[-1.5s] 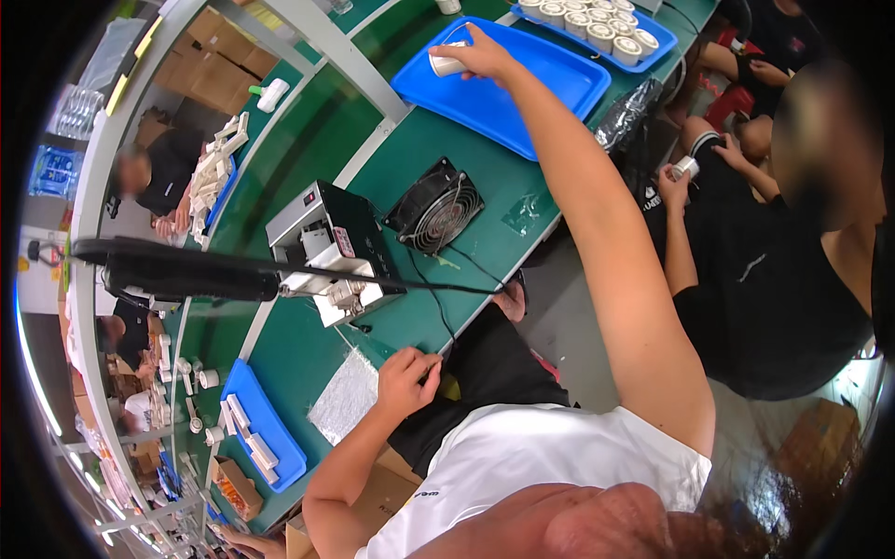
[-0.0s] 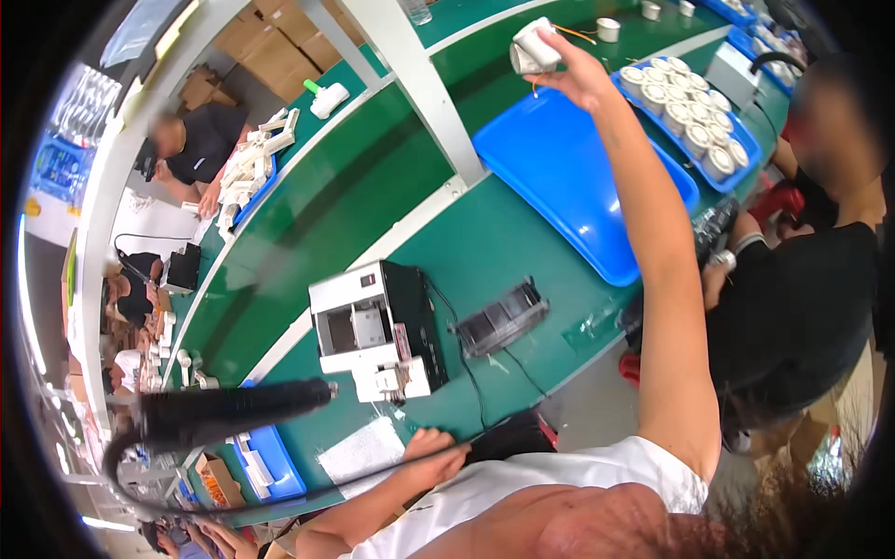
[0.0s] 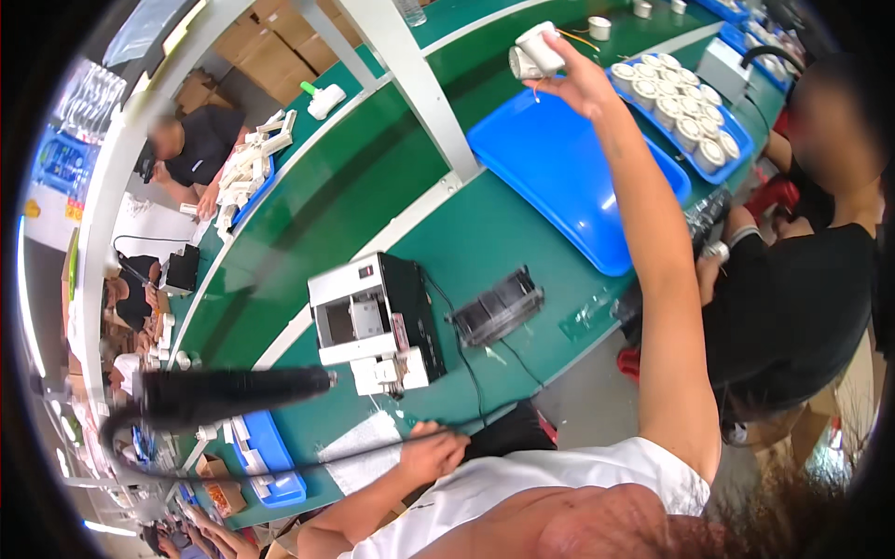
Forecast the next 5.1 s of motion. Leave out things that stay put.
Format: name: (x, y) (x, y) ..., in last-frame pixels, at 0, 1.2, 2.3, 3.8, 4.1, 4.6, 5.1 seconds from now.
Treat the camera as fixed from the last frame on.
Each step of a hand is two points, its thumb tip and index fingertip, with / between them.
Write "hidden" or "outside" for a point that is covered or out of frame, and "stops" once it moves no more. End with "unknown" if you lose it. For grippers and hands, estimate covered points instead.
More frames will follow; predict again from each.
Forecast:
white cylindrical fan motor head with wire: (541, 46) (575, 317) (589, 355) (594, 374) (577, 398) (611, 348) (614, 338)
white cylindrical fan motor head with wire: (523, 64) hidden (604, 335) (604, 335) (580, 310) (609, 268) (615, 262)
left hand: (461, 448)/(465, 444) (579, 350)/(557, 292) (577, 363)/(569, 308) (579, 380)/(571, 331) (567, 392)/(563, 350) (616, 352)/(616, 288) (618, 343)/(610, 271)
right hand: (552, 35)/(536, 38) (564, 315)/(590, 279) (602, 359)/(606, 345) (624, 362)/(628, 352) (577, 324)/(594, 286) (591, 282)/(617, 248) (593, 277)/(622, 247)

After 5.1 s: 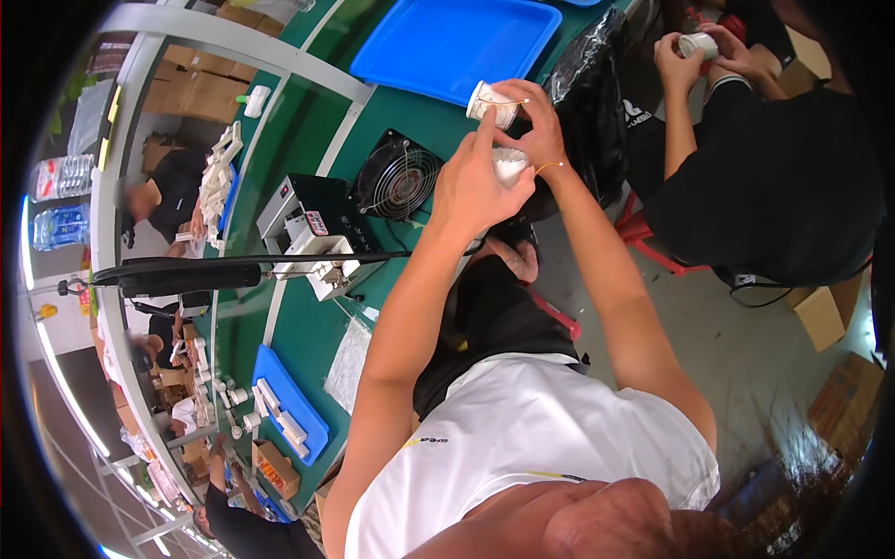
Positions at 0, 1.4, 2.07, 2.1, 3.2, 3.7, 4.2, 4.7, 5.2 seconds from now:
white cylindrical fan motor head with wire: (509, 166) (311, 428) (480, 229) (481, 219) (471, 213) (483, 217) (485, 212) (487, 214) (504, 213)
white cylindrical fan motor head with wire: (492, 105) (474, 131) stops
long white plastic fan handle: hidden (294, 424) (537, 136) (539, 131) (587, 147) (565, 173) (539, 195) (534, 202) (532, 188)
left hand: (527, 174)/(486, 113) (301, 422)/(306, 423) (494, 245)/(470, 195) (494, 233)/(469, 185) (488, 217)/(467, 169) (506, 232)/(482, 176) (514, 231)/(491, 182) (514, 227)/(497, 186) (524, 225)/(513, 192)
right hand: (488, 130)/(494, 89) (408, 368)/(399, 370) (529, 166)/(542, 128) (533, 155)/(548, 119) (591, 167)/(604, 106) (569, 190)/(580, 129) (537, 212)/(534, 153) (531, 216)/(525, 175) (533, 212)/(527, 164)

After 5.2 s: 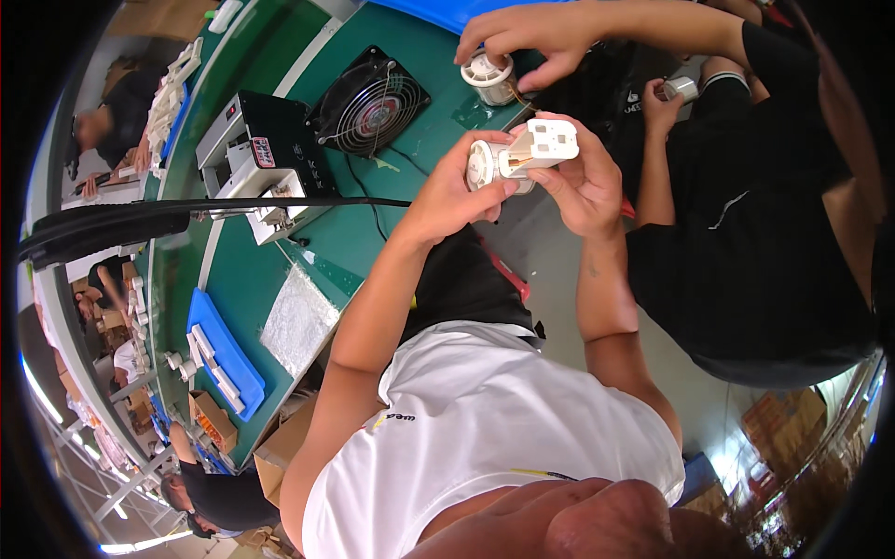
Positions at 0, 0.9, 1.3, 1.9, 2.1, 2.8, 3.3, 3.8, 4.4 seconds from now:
white cylindrical fan motor head with wire: (494, 166) (484, 166) (488, 168) (480, 181) (486, 190) (474, 214) (255, 326) (250, 306) (254, 321)
white cylindrical fan motor head with wire: (491, 77) (491, 77) (491, 77) (491, 77) (491, 77) (491, 77) (484, 80) (389, 289) (315, 281)
long white plastic fan handle: (540, 147) (544, 156) (548, 159) (508, 218) (513, 227) (542, 203) (232, 306) (217, 309) (253, 342)
left hand: (516, 184)/(508, 144) (526, 192)/(503, 142) (528, 197)/(509, 147) (513, 193)/(474, 153) (519, 213)/(487, 164) (491, 230)/(474, 183) (259, 318)/(242, 313) (246, 304)/(242, 302) (266, 322)/(242, 321)
right hand: (533, 173)/(542, 118) (530, 179)/(542, 127) (529, 181)/(540, 133) (497, 220)/(494, 202) (501, 231)/(504, 208) (521, 220)/(514, 152) (464, 101)/(486, 42) (389, 317)/(360, 257) (327, 297)/(298, 263)

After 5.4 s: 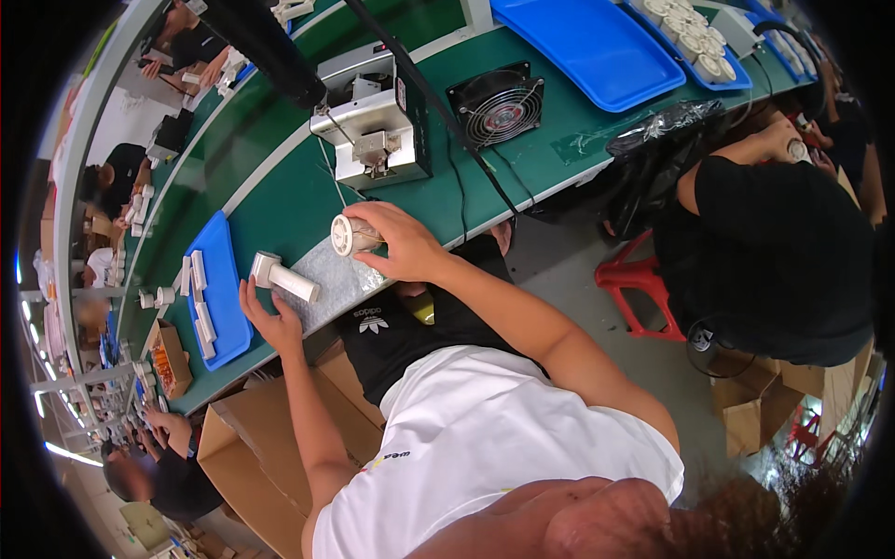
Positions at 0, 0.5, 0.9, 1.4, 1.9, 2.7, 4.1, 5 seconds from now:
white cylindrical fan motor head with wire: (355, 235) (369, 232) (382, 244) (384, 251) (386, 249) (353, 229) (411, 358) (422, 374)
left hand: (275, 293)/(253, 276) (376, 273)/(349, 249) (404, 262)/(361, 228) (404, 277)/(374, 240) (411, 280)/(372, 245) (378, 243)/(336, 219) (407, 383)/(391, 348) (424, 406)/(401, 369)
right hand: (362, 257)/(353, 211) (409, 278)/(393, 233) (640, 40)/(637, 33) outside outside outside (430, 384)/(405, 340) (447, 403)/(418, 362)

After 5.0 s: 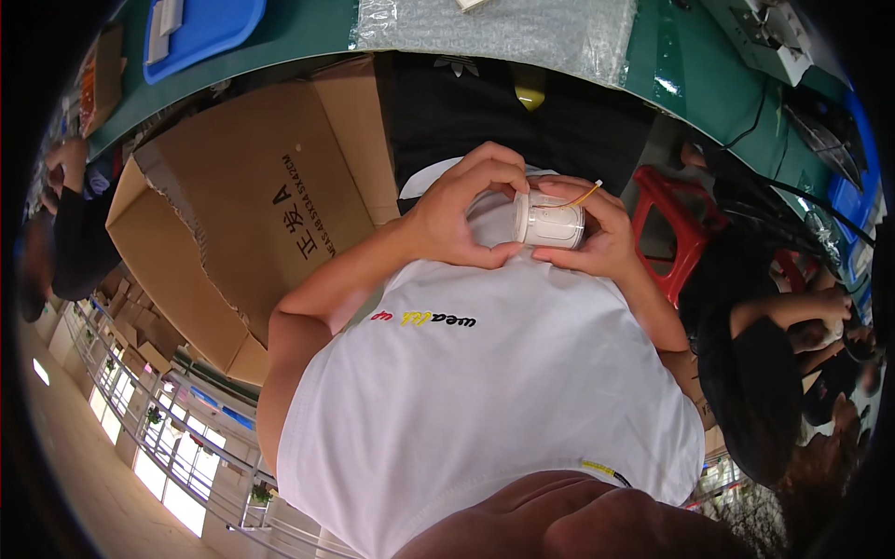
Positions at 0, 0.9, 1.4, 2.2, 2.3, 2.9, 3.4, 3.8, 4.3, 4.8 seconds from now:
white cylindrical fan motor head with wire: (550, 221) (530, 200) (546, 204) (546, 198) (542, 196) (539, 206) (550, 206) (543, 203) (544, 224) (557, 222)
left hand: (514, 251)/(525, 195) (491, 219)/(507, 163) (521, 199)/(539, 154) (518, 218)/(532, 168) (512, 217)/(527, 166) (510, 229)/(519, 175) (509, 221)/(539, 173) (508, 216)/(529, 169) (524, 243)/(524, 200) (519, 241)/(543, 193)
right hand: (536, 257)/(539, 190) (517, 239)/(533, 179) (530, 235)/(555, 178) (535, 232)/(546, 172) (533, 233)/(539, 175) (528, 240)/(536, 183) (533, 232)/(549, 168) (532, 233)/(543, 169) (534, 254)/(537, 196) (538, 250)/(553, 181)

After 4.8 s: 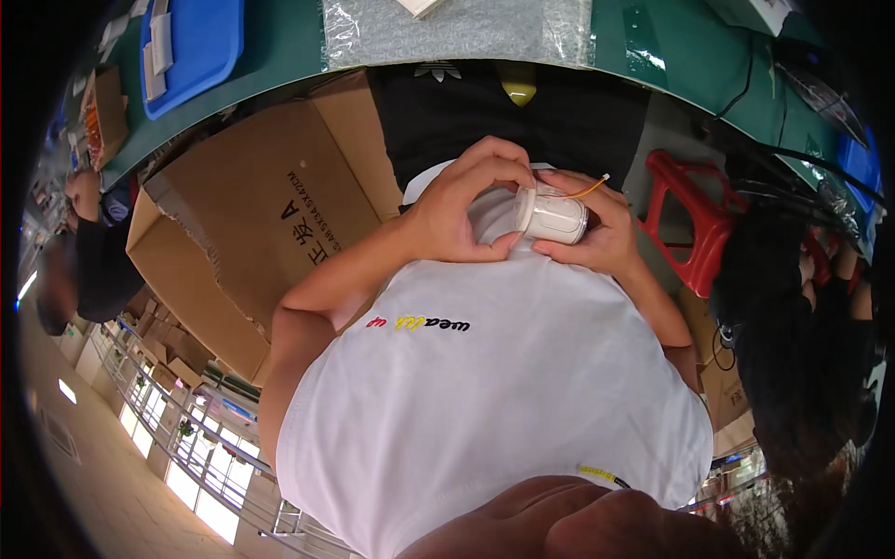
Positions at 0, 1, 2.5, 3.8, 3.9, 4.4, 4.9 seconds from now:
white cylindrical fan motor head with wire: (551, 215) (572, 219) (574, 173) (612, 148) (608, 140) (759, 192) (809, 240)
left hand: (514, 237)/(531, 187) (541, 248)/(540, 226) (539, 220)/(558, 129) (566, 178)/(602, 83) (569, 175)/(605, 84) (723, 203)/(771, 152) (783, 238)/(825, 221)
right hand: (536, 245)/(543, 174) (573, 190)/(536, 186) (559, 204)/(573, 123) (605, 215)/(659, 108) (679, 221)/(747, 143) (832, 283)/(841, 302) (797, 277)/(841, 274)

